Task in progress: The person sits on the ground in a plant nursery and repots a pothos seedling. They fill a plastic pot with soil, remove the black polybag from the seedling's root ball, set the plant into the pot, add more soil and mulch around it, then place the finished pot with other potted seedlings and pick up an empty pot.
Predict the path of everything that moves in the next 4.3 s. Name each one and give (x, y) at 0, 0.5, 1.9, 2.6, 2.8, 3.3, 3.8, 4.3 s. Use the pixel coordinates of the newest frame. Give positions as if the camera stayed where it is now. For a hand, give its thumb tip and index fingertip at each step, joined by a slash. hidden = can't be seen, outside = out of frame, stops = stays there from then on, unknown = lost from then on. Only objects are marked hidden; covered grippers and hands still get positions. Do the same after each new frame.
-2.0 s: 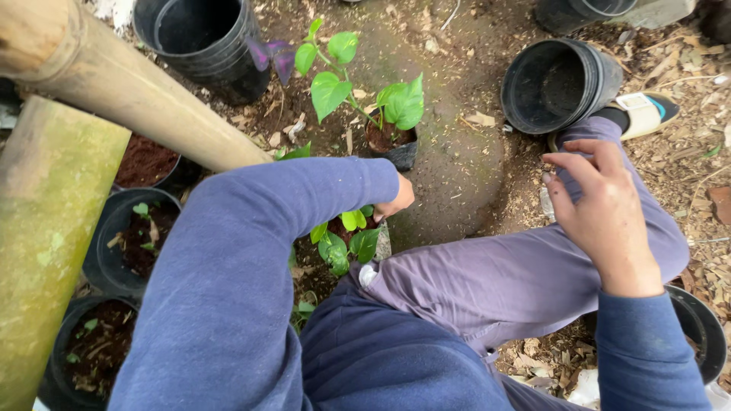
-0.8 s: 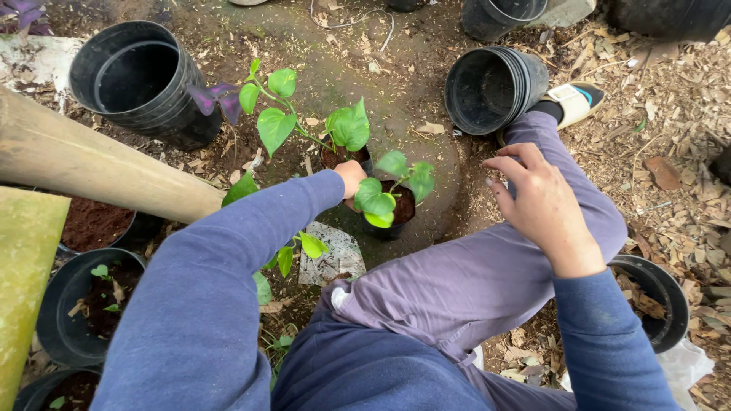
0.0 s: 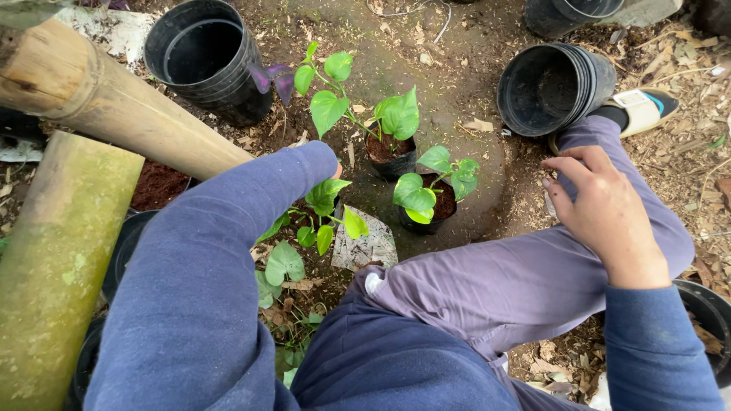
large-leaved pothos seedling with root ball: (314, 212) (310, 213) outside outside outside outside outside outside
black plastic polybag: (324, 213) (327, 208) outside outside outside outside outside outside
left hand: (321, 180)/(315, 175) (331, 187)/(324, 182) outside outside outside outside outside outside
right hand: (548, 184)/(546, 164) (550, 182)/(548, 164) outside outside outside outside outside outside

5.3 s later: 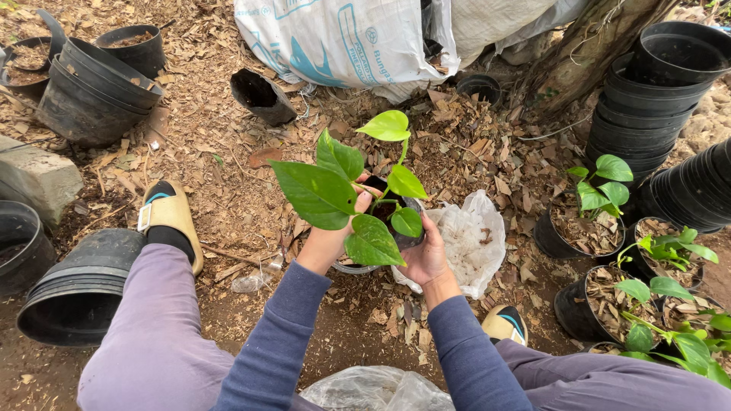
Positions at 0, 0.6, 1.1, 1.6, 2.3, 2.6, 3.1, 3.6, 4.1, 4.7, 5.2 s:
large-leaved pothos seedling with root ball: (375, 200) (360, 208) (358, 212) (368, 213) (376, 203) (376, 202) (405, 184) (369, 161) (293, 174) (309, 196) (306, 198)
black plastic polybag: (396, 221) (388, 235) (387, 236) (390, 235) (397, 210) (398, 208) (402, 217) (402, 192) (347, 170) (351, 191) (348, 201)
left hand: (366, 196)/(373, 191) (362, 191)/(365, 182) (361, 191)/(367, 183) (365, 192)/(377, 184) (349, 205)/(351, 190) (351, 210)/(352, 193) (357, 188)/(371, 178) (400, 213)/(350, 169) (299, 160)/(336, 155) (309, 180)/(347, 168) (305, 187)/(344, 172)
right hand: (424, 213)/(396, 207) (412, 216)/(380, 211) (413, 216)/(382, 215) (419, 216)/(384, 214) (429, 211)/(390, 213) (430, 211)/(393, 212) (437, 209)/(398, 207) (428, 204)/(420, 186) (359, 196)/(383, 141) (393, 188)/(379, 172) (400, 210)/(392, 175)

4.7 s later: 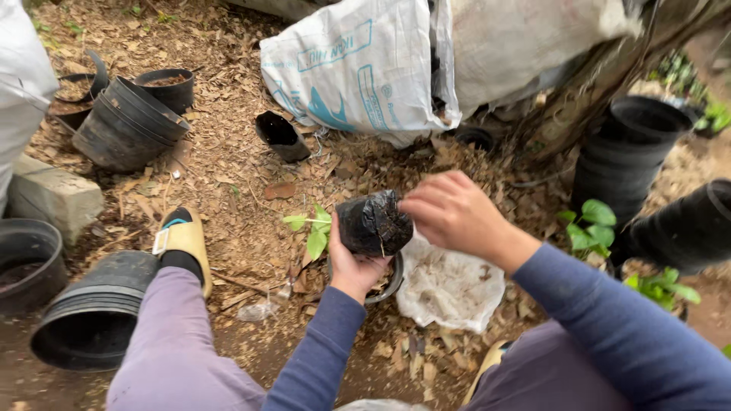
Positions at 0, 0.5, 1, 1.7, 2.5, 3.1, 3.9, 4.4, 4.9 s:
large-leaved pothos seedling with root ball: (331, 227) (328, 229) (326, 231) (332, 231) (331, 233) (332, 240) (333, 241) (334, 243) (337, 233)
left hand: (332, 213)/(366, 204) (328, 219)/(364, 207) (326, 221)/(360, 209) (332, 223)/(365, 214) (331, 223)/(365, 215) (337, 227)/(371, 219) (337, 222)/(372, 212) (337, 222)/(372, 213) (339, 208)/(377, 195)
right hand: (415, 221)/(403, 207) (417, 242)/(408, 211) (430, 224)/(425, 210) (431, 232)/(415, 198) (434, 217)/(427, 192) (401, 249)/(385, 231) (398, 221)/(395, 213) (397, 211)/(393, 204) (384, 192)/(383, 188)

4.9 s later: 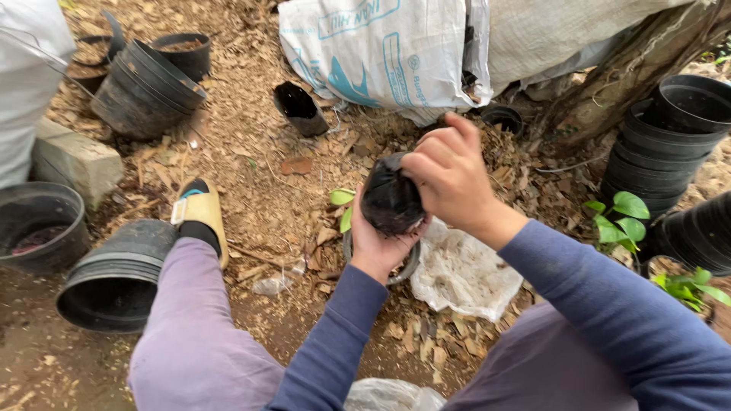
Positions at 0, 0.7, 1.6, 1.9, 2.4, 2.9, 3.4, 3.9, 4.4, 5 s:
large-leaved pothos seedling with root ball: (355, 210) (353, 198) (340, 201) (339, 208) (342, 209) (349, 200) (355, 204) (364, 205) (378, 196) (383, 191)
black plastic polybag: (393, 198) (395, 188) (383, 191) (379, 196) (382, 199) (383, 186) (395, 181) (423, 167) (454, 145) (469, 148)
left hand: (359, 185)/(398, 173) (355, 181)/(394, 165) (348, 182)/(383, 171) (349, 188)/(383, 176) (351, 193)/(385, 182) (349, 189)/(384, 171) (356, 189)/(387, 172) (345, 187)/(388, 174) (351, 182)/(388, 170) (351, 185)/(381, 174)
right hand: (408, 171)/(408, 167) (414, 148)/(417, 145) (412, 161)/(416, 155) (407, 175)/(409, 163) (404, 178)/(410, 171) (405, 153)/(409, 150) (433, 140)/(439, 135) (472, 123)/(482, 122) (522, 103)/(529, 105) (528, 131)/(527, 139)

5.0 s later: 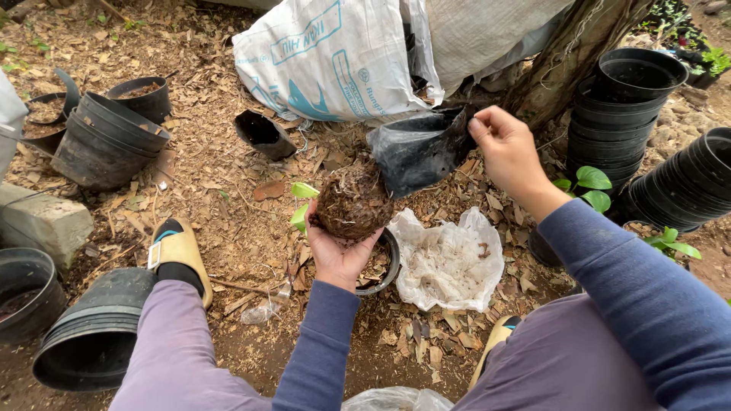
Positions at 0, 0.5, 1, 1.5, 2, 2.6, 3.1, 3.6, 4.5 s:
large-leaved pothos seedling with root ball: (346, 203) (353, 206) (351, 215) (375, 206) (401, 135) (342, 166) (328, 183) (326, 191) (313, 193)
black plastic polybag: (420, 150) (432, 156) (438, 205) (450, 257) (441, 202) (396, 196) (387, 207) (394, 207) (390, 215)
left hand: (312, 202)/(343, 187) (317, 207)/(346, 190) (335, 215)/(355, 200) (382, 218)/(381, 178) (406, 174)/(378, 130) (371, 176)/(341, 166) (352, 192)/(331, 181) (338, 193)/(315, 190) (337, 203)/(314, 194)
right hand: (471, 125)/(472, 132) (479, 135)/(474, 143) (479, 131)/(449, 164) (432, 244)/(404, 208) (409, 210)/(441, 138) (385, 224)/(391, 160) (391, 213)/(400, 197) (407, 210)/(419, 200) (430, 218)/(442, 214)

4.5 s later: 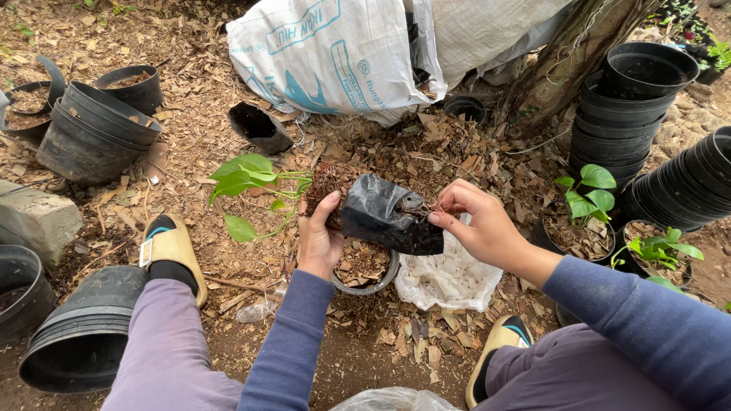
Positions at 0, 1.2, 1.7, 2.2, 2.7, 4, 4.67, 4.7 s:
large-leaved pothos seedling with root ball: (311, 190) (308, 205) (313, 208) (329, 175) (346, 159) (357, 252) (359, 268) (359, 268)
black plastic polybag: (391, 215) (433, 188) (519, 141) (464, 56) hidden hidden hidden hidden
left hand: (336, 201)/(312, 190) (325, 208)/(316, 198) (334, 215)/(314, 205) (340, 184)/(330, 169) (355, 172)/(344, 159) (377, 275)/(339, 237) (368, 279)/(343, 245) (370, 287)/(343, 245)
right hand: (432, 219)/(445, 215) (490, 191)/(507, 189) (567, 145)/(571, 153) (480, 64)/(489, 67) (395, 51)/(388, 56) (387, 231)/(366, 238) (382, 234)/(364, 241) (381, 234)/(364, 241)

